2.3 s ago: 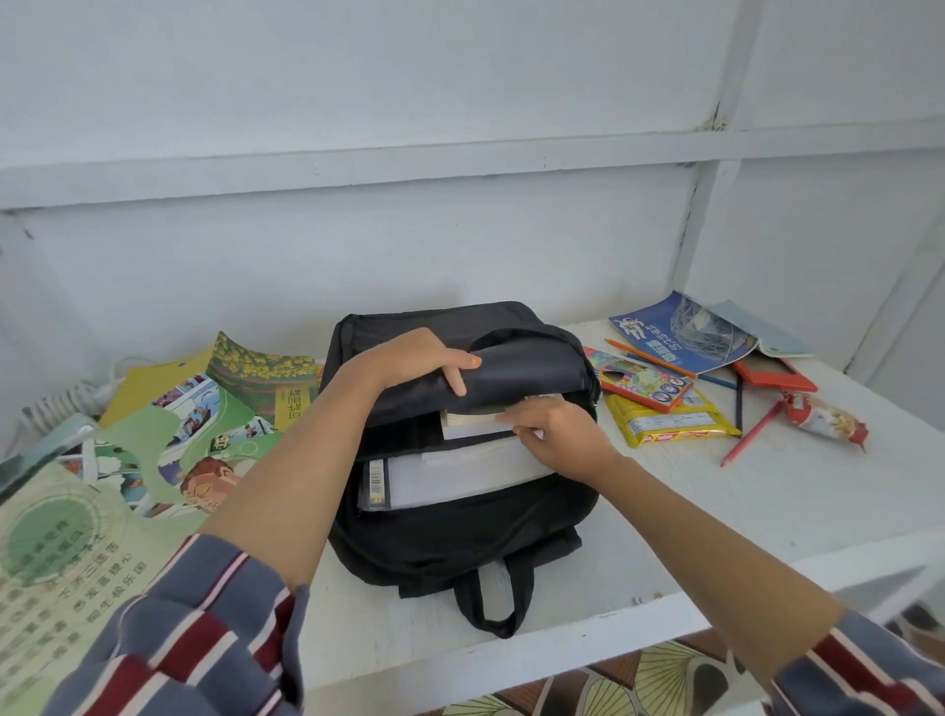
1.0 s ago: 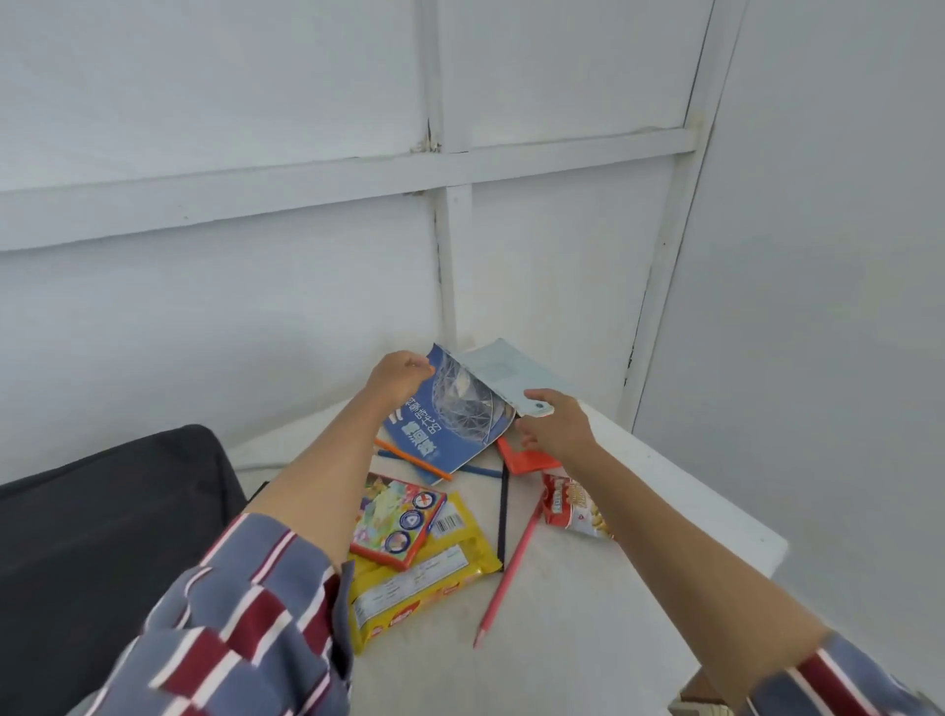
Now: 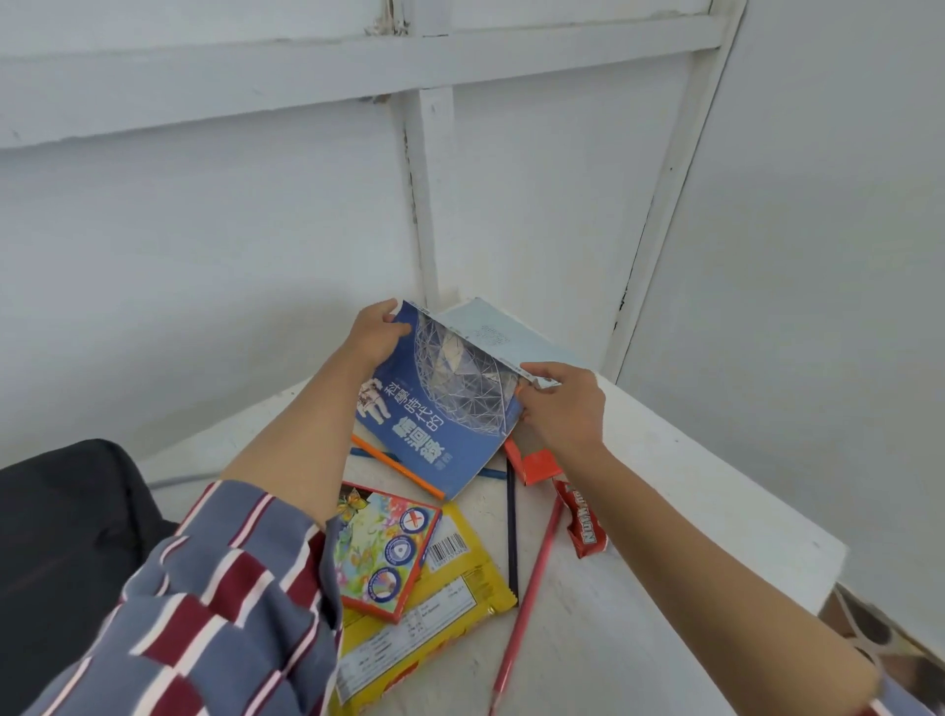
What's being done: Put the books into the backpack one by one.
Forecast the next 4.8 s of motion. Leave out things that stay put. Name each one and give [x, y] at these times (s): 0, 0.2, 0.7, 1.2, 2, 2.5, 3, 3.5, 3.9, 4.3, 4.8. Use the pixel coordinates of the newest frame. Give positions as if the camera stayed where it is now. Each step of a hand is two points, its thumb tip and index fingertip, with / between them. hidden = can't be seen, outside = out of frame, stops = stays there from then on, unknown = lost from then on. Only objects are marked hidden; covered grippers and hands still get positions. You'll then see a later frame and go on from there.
black backpack: [66, 554] [66, 554] [66, 554] [66, 554] [66, 554] [66, 554] [66, 554] [104, 561] [126, 562] [147, 590] [169, 565]
blue book with astronaut cover: [440, 399] [449, 387] [447, 363] [437, 328] [278, 700] hidden outside outside outside outside outside
left hand: [407, 328]/[391, 301] [406, 314]/[407, 291] [377, 279]/[385, 255] [345, 230]/[325, 199] outside unknown
right hand: [526, 384]/[521, 365] [540, 365]/[535, 345] [554, 331]/[549, 310] [577, 270]/[570, 257] [464, 540]/[458, 472] outside outside outside outside outside outside

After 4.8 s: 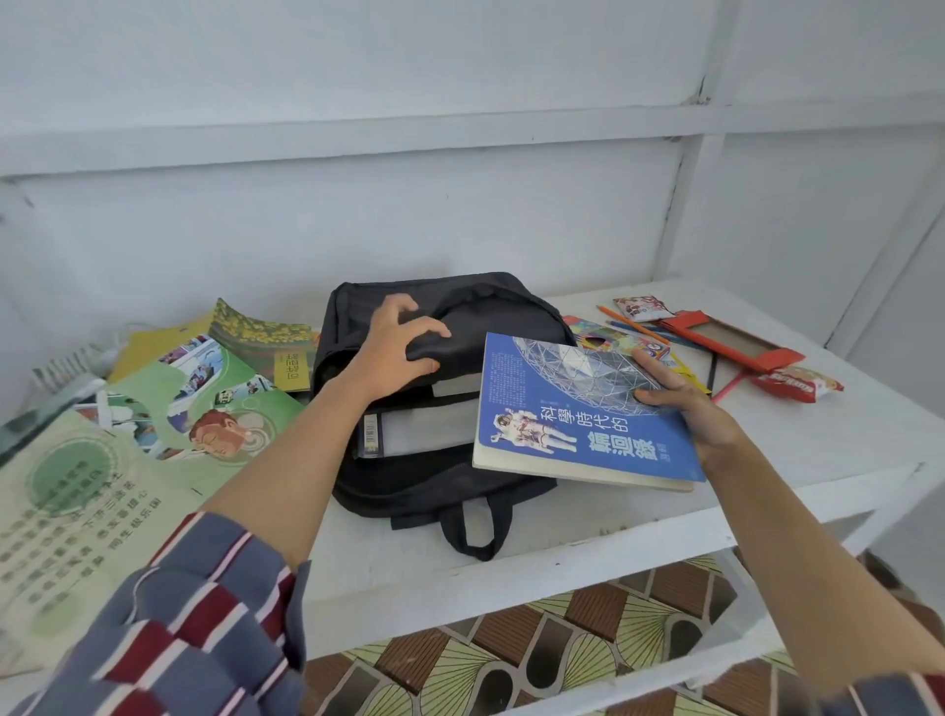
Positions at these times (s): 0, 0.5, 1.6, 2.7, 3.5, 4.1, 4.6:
blue book with astronaut cover: [583, 410] [580, 418] [501, 379] [477, 361] [475, 359] [475, 361] hidden
left hand: [433, 363]/[444, 336] [440, 383]/[460, 367] [446, 347]/[455, 317] [446, 352]/[456, 320] [445, 352]/[453, 321] [441, 370]/[455, 342] [415, 377]/[426, 354]
right hand: [631, 395]/[624, 353] [627, 404]/[620, 362] [519, 377]/[571, 365] [481, 383]/[476, 369] [505, 368]/[487, 362] [507, 383]/[491, 367] [473, 388]/[468, 358]

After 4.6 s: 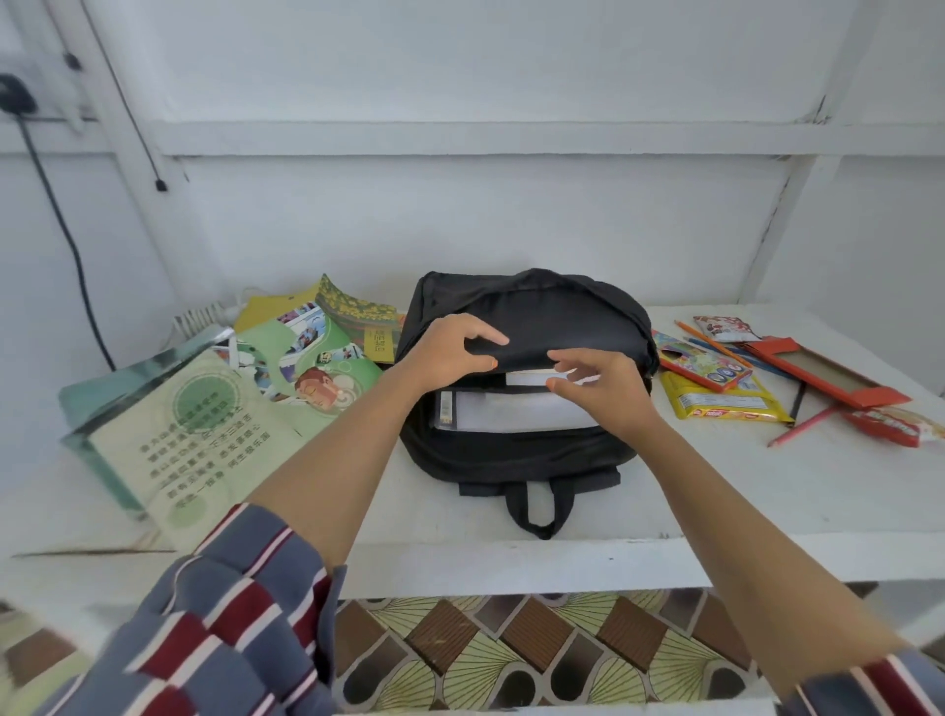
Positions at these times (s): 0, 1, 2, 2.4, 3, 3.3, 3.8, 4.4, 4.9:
pale green book with circle design: [195, 443] [225, 461] [222, 455] [224, 414] [225, 366] [274, 373] [445, 429] [664, 486] [687, 494]
left hand: [495, 360]/[507, 341] [189, 394]/[198, 357] [203, 371]/[210, 327] [186, 344]/[191, 299] [177, 290]/[135, 258] [227, 304]/[219, 288] [403, 368]/[429, 332] [530, 469]/[539, 439] [510, 360]/[531, 363]
right hand: [549, 378]/[547, 350] [313, 456]/[323, 421] [322, 457]/[334, 423] [335, 396]/[350, 372] [362, 316]/[338, 308] [393, 333]/[368, 314] [531, 410]/[539, 375] [746, 476]/[751, 432] [769, 487]/[758, 436]

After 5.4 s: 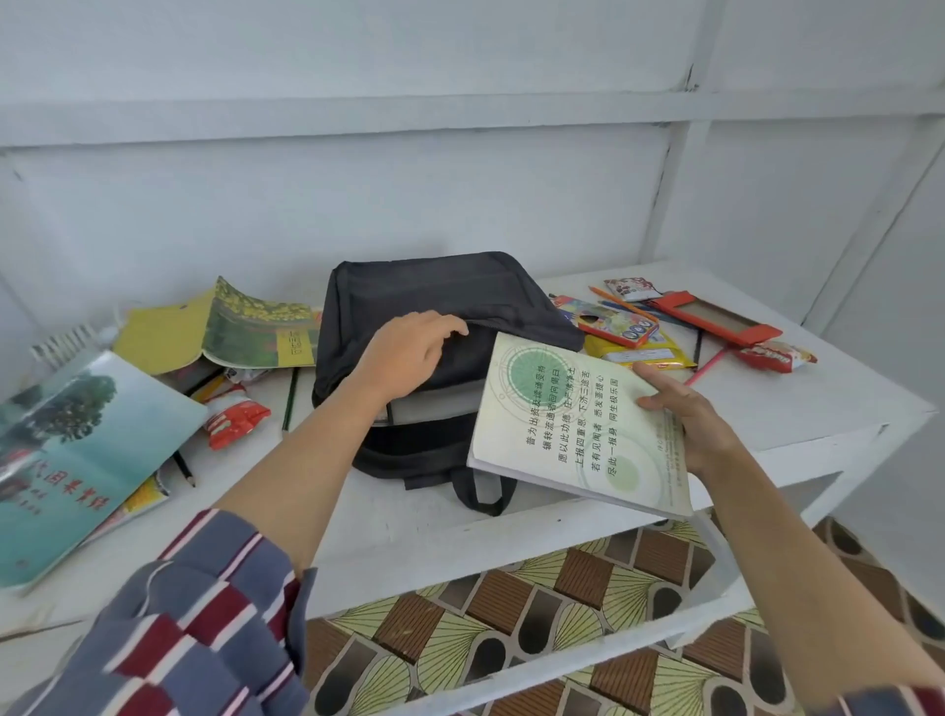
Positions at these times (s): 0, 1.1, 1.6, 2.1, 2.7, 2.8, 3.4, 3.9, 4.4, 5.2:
black backpack: [450, 362] [428, 355] [417, 357] [412, 357] [416, 353] [421, 353] [436, 350] [441, 349] [443, 350] [421, 367]
pale green book with circle design: [580, 425] [564, 412] [555, 406] [526, 364] [493, 348] [492, 348] [486, 335] [481, 335] [472, 336] hidden
left hand: [437, 337]/[463, 328] [445, 318]/[464, 309] [423, 326]/[460, 324] [433, 316]/[463, 296] [449, 311]/[463, 288] [450, 310]/[462, 287] [449, 306]/[459, 284] [449, 304]/[459, 285] [448, 309]/[459, 290] [369, 326]/[373, 317]
right hand: [636, 404]/[626, 364] [611, 391]/[605, 353] [603, 386]/[596, 352] [578, 368]/[595, 348] [512, 350]/[553, 314] [509, 378]/[514, 324] [489, 365]/[480, 336] [487, 351]/[477, 331] [480, 345]/[474, 328] [435, 348]/[429, 330]

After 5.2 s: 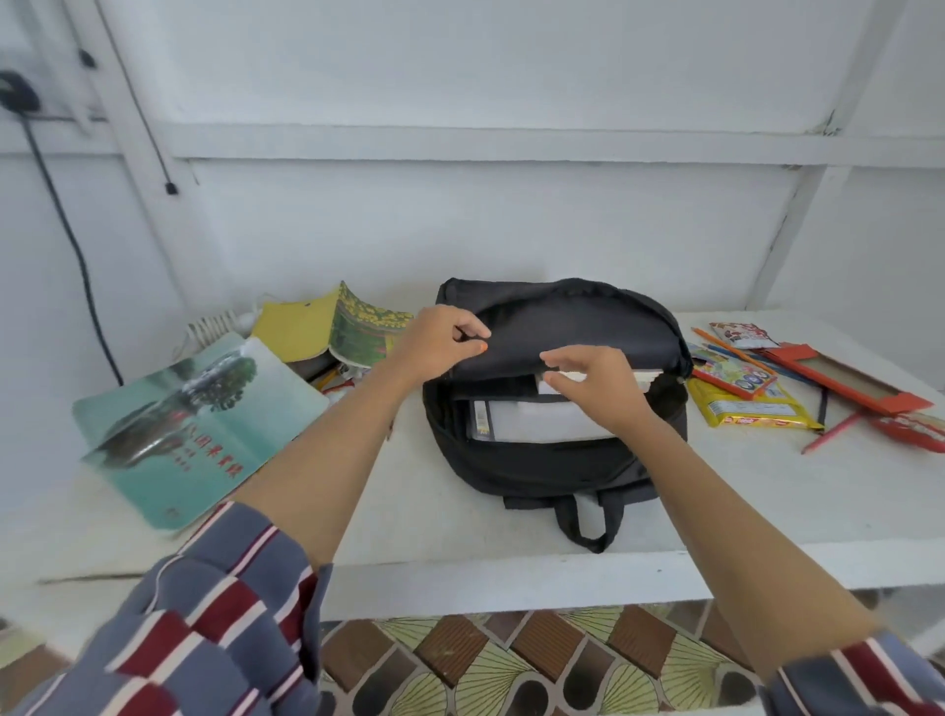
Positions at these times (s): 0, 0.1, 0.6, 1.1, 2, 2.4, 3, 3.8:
teal book with tree cover: [207, 435] [207, 435] [207, 435] [238, 429] [227, 419] [208, 373] [331, 317] [520, 412]
left hand: [485, 343]/[489, 335] [440, 343]/[445, 338] [162, 410]/[154, 390] [103, 467]/[67, 447] [62, 446]/[60, 426] [14, 356]/[27, 343] [197, 275]/[205, 266] [444, 379]/[466, 340]
right hand: [547, 372]/[541, 354] [513, 369]/[506, 350] [303, 380]/[294, 350] [236, 349]/[233, 323] [255, 324]/[246, 298] [268, 280]/[260, 246] [401, 242]/[385, 238] [573, 407]/[576, 360]

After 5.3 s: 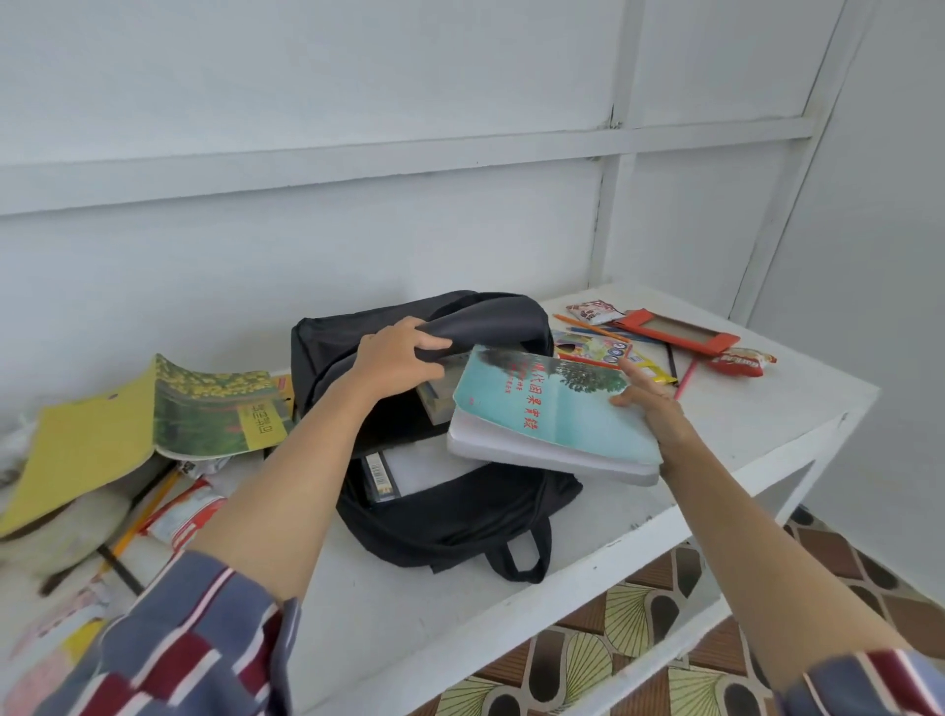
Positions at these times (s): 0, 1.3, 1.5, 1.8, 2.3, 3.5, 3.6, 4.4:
teal book with tree cover: [554, 413] [492, 389] [489, 389] [477, 376] [473, 374] [456, 403] stops
yellow book with flower field cover: [155, 421] [155, 421] [155, 421] [155, 421] [155, 421] [155, 421] [155, 421] [81, 451]
left hand: [439, 366]/[451, 339] [454, 364]/[452, 331] [453, 365]/[454, 332] [453, 365]/[453, 331] [448, 366]/[453, 331] [433, 404]/[452, 382] [422, 400]/[437, 378] [114, 426]/[136, 400]
right hand: [612, 401]/[613, 357] [524, 433]/[524, 386] [515, 427]/[522, 388] [484, 403]/[499, 367] [489, 391]/[492, 368] [489, 393]/[487, 377] [476, 396]/[475, 377] [187, 471]/[189, 431]

